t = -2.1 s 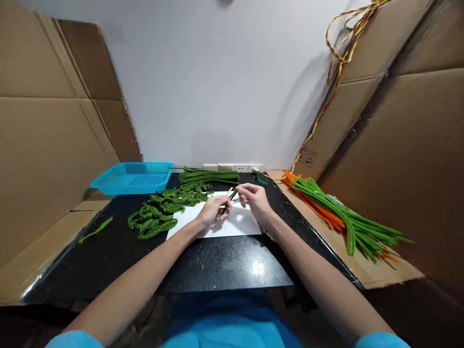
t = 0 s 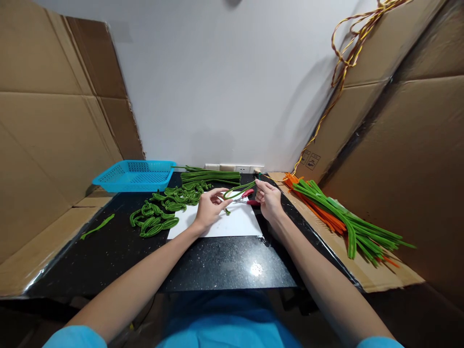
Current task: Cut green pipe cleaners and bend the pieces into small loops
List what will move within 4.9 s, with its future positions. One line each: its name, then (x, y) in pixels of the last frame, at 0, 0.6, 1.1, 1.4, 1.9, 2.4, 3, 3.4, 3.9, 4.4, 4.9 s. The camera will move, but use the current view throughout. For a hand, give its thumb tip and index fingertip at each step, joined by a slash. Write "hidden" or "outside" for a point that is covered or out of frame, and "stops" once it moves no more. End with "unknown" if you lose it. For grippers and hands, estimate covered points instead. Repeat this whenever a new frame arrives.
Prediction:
dark green pipe cleaner: (241, 189) (241, 188) (242, 188) (241, 188) (241, 188) (219, 191) (214, 201) (215, 203) (215, 204) (216, 208) (222, 213)
left hand: (234, 201)/(230, 190) (230, 194)/(227, 190) (231, 195)/(228, 192) (231, 194)/(228, 192) (230, 193)/(227, 190) (218, 185)/(219, 184) (218, 188)/(217, 187) (221, 190)/(220, 193) (226, 189)/(220, 191) (226, 191)/(225, 195) (231, 192)/(230, 197)
right hand: (256, 180)/(258, 185) (255, 181)/(259, 186) (255, 180)/(261, 187) (254, 181)/(262, 189) (254, 181)/(262, 189) (231, 196)/(233, 202) (242, 204)/(241, 194) (241, 201)/(241, 196) (239, 193)/(243, 198) (245, 199)/(242, 192) (243, 200)/(240, 193)

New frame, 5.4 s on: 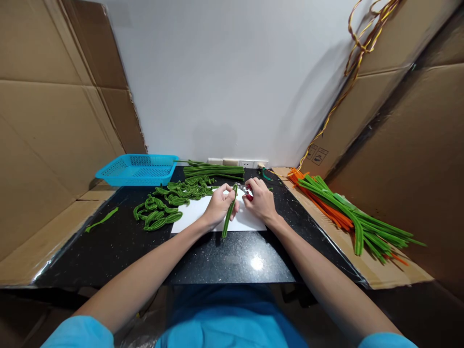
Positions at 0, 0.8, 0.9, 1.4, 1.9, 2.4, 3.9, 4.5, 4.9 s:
dark green pipe cleaner: (230, 211) (236, 214) (236, 214) (238, 215) (241, 217) (241, 220) (225, 216) (227, 207) (225, 192)
left hand: (241, 189)/(233, 194) (248, 193)/(238, 196) (248, 193)/(238, 196) (249, 194)/(239, 199) (251, 197)/(242, 201) (249, 195)/(241, 200) (242, 193)/(238, 200) (240, 189)/(237, 194) (233, 190)/(235, 188)
right hand: (246, 195)/(245, 190) (247, 193)/(248, 192) (247, 193)/(248, 192) (247, 194)/(249, 193) (246, 196)/(249, 196) (246, 196)/(253, 198) (253, 195)/(251, 197) (250, 191)/(252, 192) (242, 189)/(244, 192)

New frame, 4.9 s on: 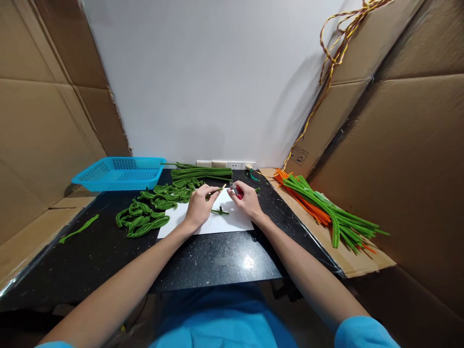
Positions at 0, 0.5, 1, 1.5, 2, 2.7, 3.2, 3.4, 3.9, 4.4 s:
right hand: (230, 190)/(232, 193) (235, 193)/(235, 192) (235, 192)/(236, 193) (234, 194)/(235, 195) (235, 194)/(235, 195) (235, 194)/(235, 195) (235, 194)/(235, 195) (235, 194)/(235, 195) (235, 194)/(236, 196) (235, 197)/(239, 200)

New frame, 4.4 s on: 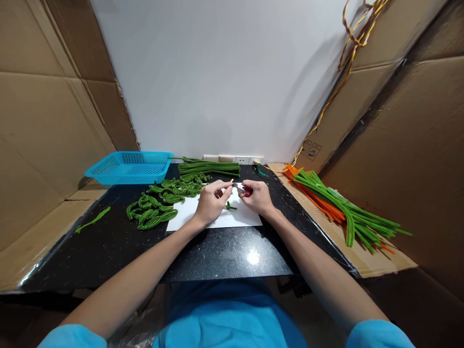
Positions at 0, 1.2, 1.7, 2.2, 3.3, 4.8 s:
red-handled pliers: (245, 189) (246, 187) (242, 188) (231, 199) (235, 194) (242, 188)
dark green pipe cleaner: (222, 190) (211, 201) (211, 204) (210, 204) (210, 205) (217, 207)
left hand: (233, 188)/(238, 186) (228, 175)/(225, 179) (223, 177)/(220, 188) (218, 174)/(216, 177) (218, 174)/(213, 178) (233, 190)/(227, 186)
right hand: (243, 193)/(247, 196) (240, 189)/(244, 191) (236, 190)/(241, 194) (219, 205)/(220, 206) (226, 199)/(228, 201) (230, 190)/(231, 191)

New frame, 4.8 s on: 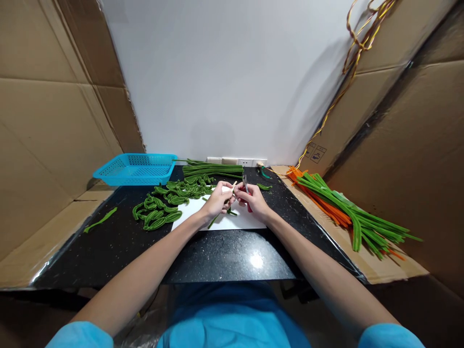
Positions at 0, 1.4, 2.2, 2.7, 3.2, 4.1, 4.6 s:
red-handled pliers: (246, 190) (244, 197) stops
dark green pipe cleaner: (221, 209) (230, 195) stops
left hand: (237, 192)/(231, 188) (233, 183)/(233, 185) (229, 181)/(228, 187) (227, 179)/(226, 184) (231, 181)/(229, 186) stops
right hand: (234, 192)/(235, 193) (233, 200)/(235, 198) (228, 205)/(233, 205) (230, 199)/(232, 199) (230, 198)/(234, 200) (229, 202)/(234, 203) (228, 202)/(233, 204)

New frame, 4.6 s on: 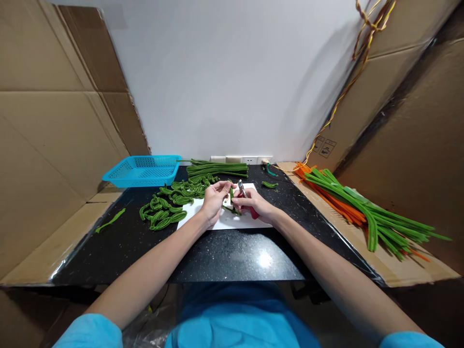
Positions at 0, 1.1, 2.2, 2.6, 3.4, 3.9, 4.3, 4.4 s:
red-handled pliers: (246, 197) (250, 194) (250, 197) (249, 197) (249, 195) (250, 188) stops
right hand: (231, 202)/(237, 203) (235, 198)/(242, 198) (236, 204)/(242, 203) (236, 204)/(242, 204) (234, 199)/(240, 198) (242, 189)/(247, 193) (249, 191)/(249, 190) (249, 191)/(249, 190)

